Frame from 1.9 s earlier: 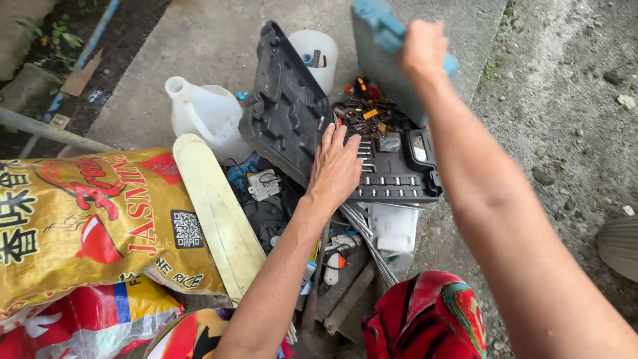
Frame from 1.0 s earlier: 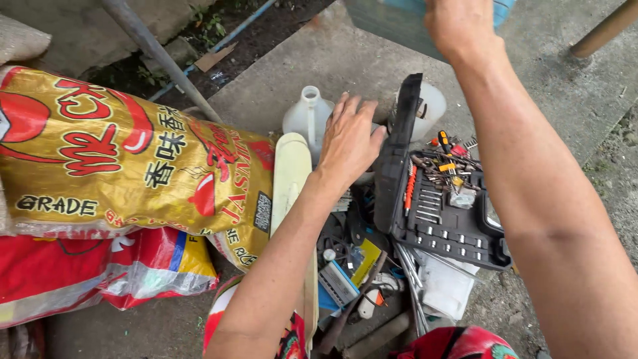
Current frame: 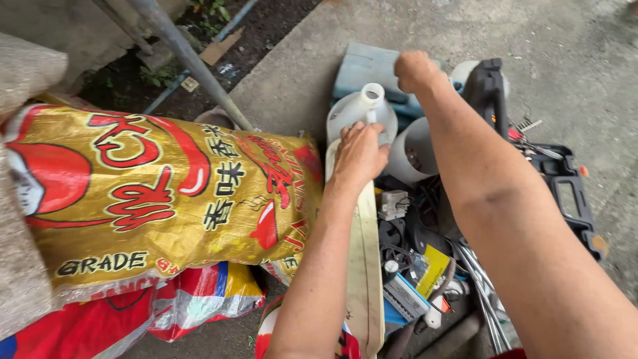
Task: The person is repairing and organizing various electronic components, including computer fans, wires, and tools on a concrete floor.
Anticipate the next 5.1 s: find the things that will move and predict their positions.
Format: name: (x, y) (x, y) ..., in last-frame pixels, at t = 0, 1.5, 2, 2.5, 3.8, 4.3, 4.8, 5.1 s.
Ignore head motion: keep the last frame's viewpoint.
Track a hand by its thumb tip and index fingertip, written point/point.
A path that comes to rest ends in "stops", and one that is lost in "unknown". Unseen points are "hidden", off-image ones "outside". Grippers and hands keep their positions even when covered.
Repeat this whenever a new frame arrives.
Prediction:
teal plastic tool case: (377, 76) (429, 85) stops
black molded tool case: (533, 170) (533, 170) (503, 201) (509, 211) (637, 252) outside outside outside
white plastic jug: (361, 118) (345, 93) (339, 106) stops
left hand: (385, 147)/(381, 127) (371, 116)/(364, 97) (497, 212)/(495, 189) (452, 237)/(454, 232) (613, 272)/(623, 252) outside outside outside
right hand: (410, 82)/(403, 79) (383, 161)/(408, 142) (504, 243)/(501, 236) (547, 283)/(536, 253) outside outside outside outside

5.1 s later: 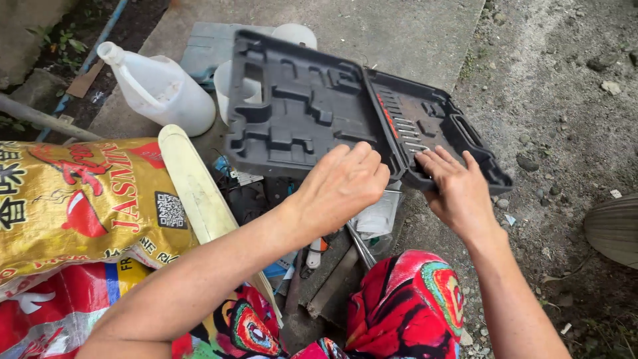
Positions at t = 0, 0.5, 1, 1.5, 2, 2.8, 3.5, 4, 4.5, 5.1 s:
black molded tool case: (369, 120) (444, 114) (465, 118) (471, 123) (494, 134) (421, 152) stops
clear plastic parts box: (349, 133) (349, 133) (349, 133) (349, 133) (349, 133) (349, 133) (240, 150) (233, 156) (178, 198) (178, 198)
white foam wrapping sheet: (377, 159) (377, 159) (377, 159) (377, 159) (377, 159) (377, 159) (338, 149) (346, 146) (324, 146) (329, 123)
slim steel rod: (374, 186) (374, 186) (374, 186) (374, 186) (374, 186) (332, 156) hidden hidden hidden hidden
left hand: (364, 180)/(367, 176) (404, 135)/(399, 136) (406, 126)/(409, 122) (386, 113)/(382, 97) (422, 139)/(437, 109) (314, 146)/(316, 145) (248, 155)/(249, 150) (260, 152)/(264, 150) (291, 173)/(301, 133) (300, 114)/(293, 98)
right hand: (433, 191)/(420, 152) (426, 185)/(435, 151) (425, 188)/(426, 158) (440, 196)/(435, 170) (437, 188)/(441, 178) (349, 172)/(343, 136) (314, 175)/(314, 169) (306, 179)/(310, 177) (328, 141)/(330, 140) (363, 87)/(353, 82)

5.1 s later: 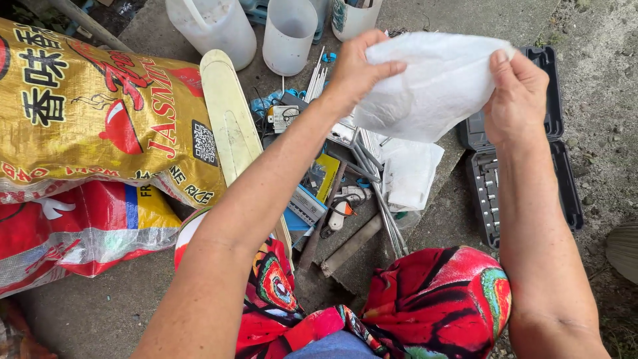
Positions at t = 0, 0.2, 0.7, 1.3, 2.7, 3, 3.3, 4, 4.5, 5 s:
stack of cream fan blades: (235, 135) (235, 135) (235, 135) (247, 162) (317, 99) (296, 114) (236, 146) (232, 119) stops
white foam wrapping sheet: (431, 86) (437, 75) (377, 69) (396, 89) (339, 151) (339, 151) (339, 151) (381, 125) (398, 121) (461, 104)
left hand: (403, 68)/(397, 48) (388, 78)/(388, 77) (365, 57)/(366, 63) (264, 136)/(266, 132) (304, 83)/(304, 89) (267, 52)/(240, 19) (256, 80)/(232, 25) (314, 123)/(325, 98) (364, 133)/(401, 122) (448, 106)/(443, 89)
right hand: (494, 52)/(479, 44) (513, 39)/(493, 32) (376, 111)/(399, 52) (404, 118)/(404, 109) (321, 98)/(318, 88) (298, 104)/(294, 97) (224, 129)/(231, 119) (391, 124)/(399, 119) (410, 122)/(413, 122) (459, 98)/(462, 100)

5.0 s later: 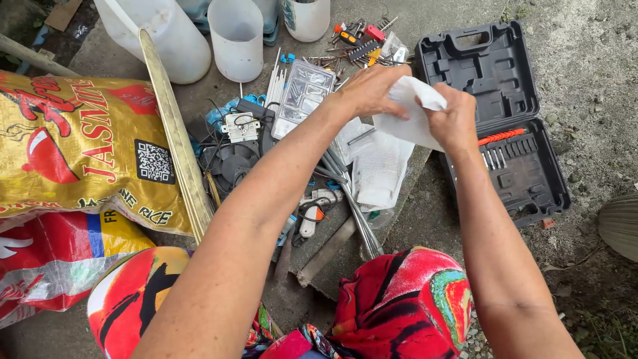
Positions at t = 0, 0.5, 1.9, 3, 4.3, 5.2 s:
white foam wrapping sheet: (411, 112) (417, 137) (405, 114) (418, 135) stops
white foam wrapping pouch: (382, 175) (382, 175) (389, 150) (407, 166) stops
bundle of long metal rods: (355, 209) (355, 209) (355, 209) (354, 219) (434, 137) outside
left hand: (406, 110)/(400, 93) (399, 187)/(369, 140) (427, 145)/(400, 124) (345, 196)/(349, 188) (349, 127)/(350, 104) (367, 123)/(374, 98)
right hand: (418, 100)/(422, 101) (431, 139)/(433, 134) (438, 143)/(430, 135) (388, 183)/(394, 171) (434, 190)/(443, 189) (435, 22)/(440, 25)

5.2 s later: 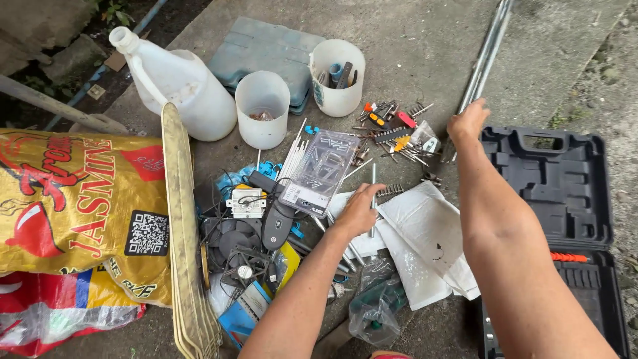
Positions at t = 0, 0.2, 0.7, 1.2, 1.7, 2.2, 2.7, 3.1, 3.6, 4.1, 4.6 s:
clear plastic parts box: (320, 172) (320, 172) (320, 172) (320, 172) (320, 172) (320, 172) (320, 172) (320, 172) (311, 181) (395, 101) (388, 81)
bundle of long metal rods: (483, 65) (487, 70) (463, 93) stops
bunch of short metal tubes: (349, 249) (349, 249) (334, 219) (338, 224) (384, 212) (454, 111) (451, 103) (418, 140) stops
left hand: (372, 213)/(383, 185) (371, 206)/(381, 176) (321, 198)/(338, 179) (318, 248)/(319, 246) (327, 246)/(330, 240) (355, 222)/(359, 193) (357, 222)/(365, 194) (354, 229)/(361, 202) (317, 250)/(319, 241) (333, 247)/(338, 212) (333, 235)/(342, 208)
right hand: (467, 104)/(474, 107) (450, 118)/(474, 95) (342, 226)/(354, 217) (341, 246)/(354, 238) (372, 237)/(374, 232) (442, 132)/(457, 116) (448, 127)/(457, 114) (394, 179)/(402, 171) (328, 209)/(325, 208) (407, 122)/(412, 118) (404, 105)/(413, 100)

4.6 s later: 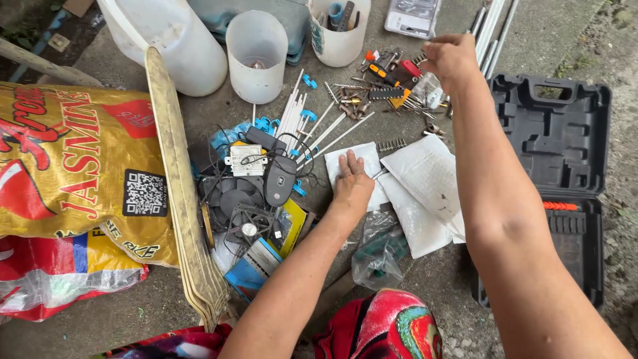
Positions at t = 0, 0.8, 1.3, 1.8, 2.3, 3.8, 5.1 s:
white foam wrapping sheet: (427, 182) (427, 182) (429, 183) (418, 189) (417, 182) (376, 181) (354, 193)
white foam wrapping pouch: (419, 224) (419, 224) (419, 224) (419, 224) (419, 224) (445, 204) (384, 173)
slim steel rod: (379, 174) (362, 82) (341, 94) stops
left hand: (351, 186)/(359, 159) (320, 100)/(325, 88) (402, 226)/(412, 165) (403, 197)/(420, 159) (381, 187)/(414, 167) (377, 181)/(347, 162) (385, 208)/(396, 164)
right hand: (429, 46)/(438, 41) (387, 148)/(388, 131) (436, 178)/(456, 171) (443, 198)/(440, 166) (438, 185)/(439, 163) (471, 193)/(488, 182) (389, 248)/(393, 234)

